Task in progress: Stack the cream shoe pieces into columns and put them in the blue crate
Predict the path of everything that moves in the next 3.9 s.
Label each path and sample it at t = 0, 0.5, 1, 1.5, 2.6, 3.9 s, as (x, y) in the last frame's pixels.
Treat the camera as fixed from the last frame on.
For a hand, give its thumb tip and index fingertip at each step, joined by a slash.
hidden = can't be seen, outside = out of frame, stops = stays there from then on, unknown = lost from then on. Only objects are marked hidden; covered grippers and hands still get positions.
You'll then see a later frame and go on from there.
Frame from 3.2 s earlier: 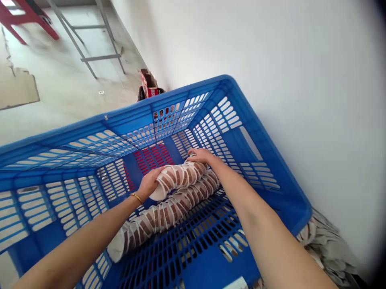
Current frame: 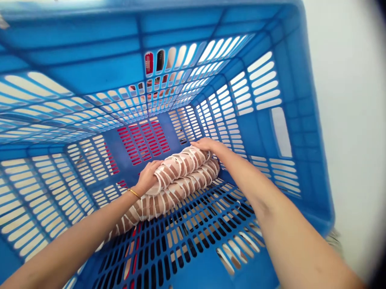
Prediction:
short column of cream and brown shoe pieces: (178, 166) (183, 164) (181, 165) (182, 164) (189, 161) (183, 162)
left hand: (159, 171)/(165, 163) (161, 170)/(167, 161) (164, 169)/(167, 160) (167, 169)/(169, 159) (180, 174)/(175, 154) outside/(322, 285)
right hand: (192, 147)/(195, 145) (194, 145)/(193, 145) (193, 146)/(195, 149) (190, 144)/(191, 148) outside outside/(299, 279)

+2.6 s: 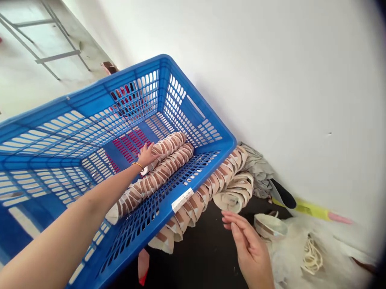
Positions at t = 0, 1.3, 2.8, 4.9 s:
small stack of cream and brown shoe pieces: (236, 193) (251, 198) outside (149, 274)
left hand: (159, 155)/(152, 144) (237, 198)/(252, 184) outside (149, 256)/(152, 234)
right hand: (231, 227)/(223, 219) (237, 203)/(250, 194) outside (173, 234)/(178, 216)

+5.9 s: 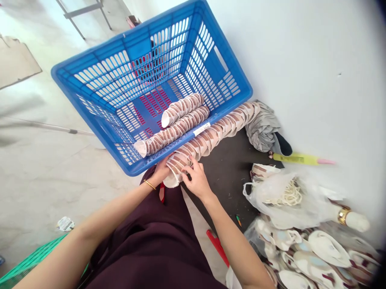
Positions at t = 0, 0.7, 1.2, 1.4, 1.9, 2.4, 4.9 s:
small stack of cream and brown shoe pieces: (179, 166) (179, 166) (179, 166) (179, 166) (179, 166) (179, 165) (148, 121)
long column of cream and brown shoe pieces: (224, 128) (224, 128) (224, 128) (224, 128) (229, 126) (228, 125) (222, 108)
left hand: (175, 163)/(177, 154) (176, 161)/(178, 153) (176, 162)/(178, 153) (176, 163)/(177, 153) (176, 163)/(177, 153) (175, 163)/(177, 153) (138, 123)/(142, 119)
right hand: (184, 174)/(181, 172) (193, 156)/(196, 146) (198, 158)/(196, 148) (198, 155)/(198, 147) (214, 136)/(216, 133) (202, 138)/(220, 130) (163, 113)/(170, 115)

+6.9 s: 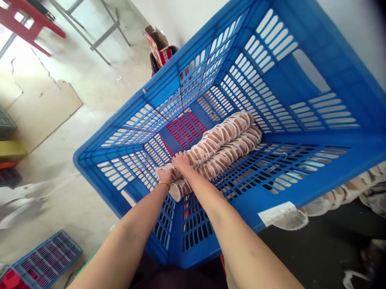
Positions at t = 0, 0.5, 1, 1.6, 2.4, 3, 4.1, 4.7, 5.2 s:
small stack of cream and brown shoe pieces: (175, 169) (174, 171) (175, 169) (172, 170) (172, 169) (172, 168) (172, 173) (173, 178) (173, 178)
right hand: (171, 161)/(172, 163) (172, 154)/(174, 150) (173, 150)/(174, 151) (201, 160)/(190, 151) (234, 123)/(249, 114) (224, 121)/(225, 120) (270, 252)/(250, 236) (300, 254)/(301, 244) unknown

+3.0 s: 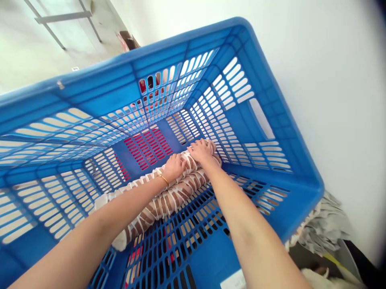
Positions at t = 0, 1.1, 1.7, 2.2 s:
small stack of cream and brown shoe pieces: (121, 197) (115, 210) (118, 214) (118, 214)
left hand: (185, 160)/(182, 155) (143, 219)/(145, 212) outside outside

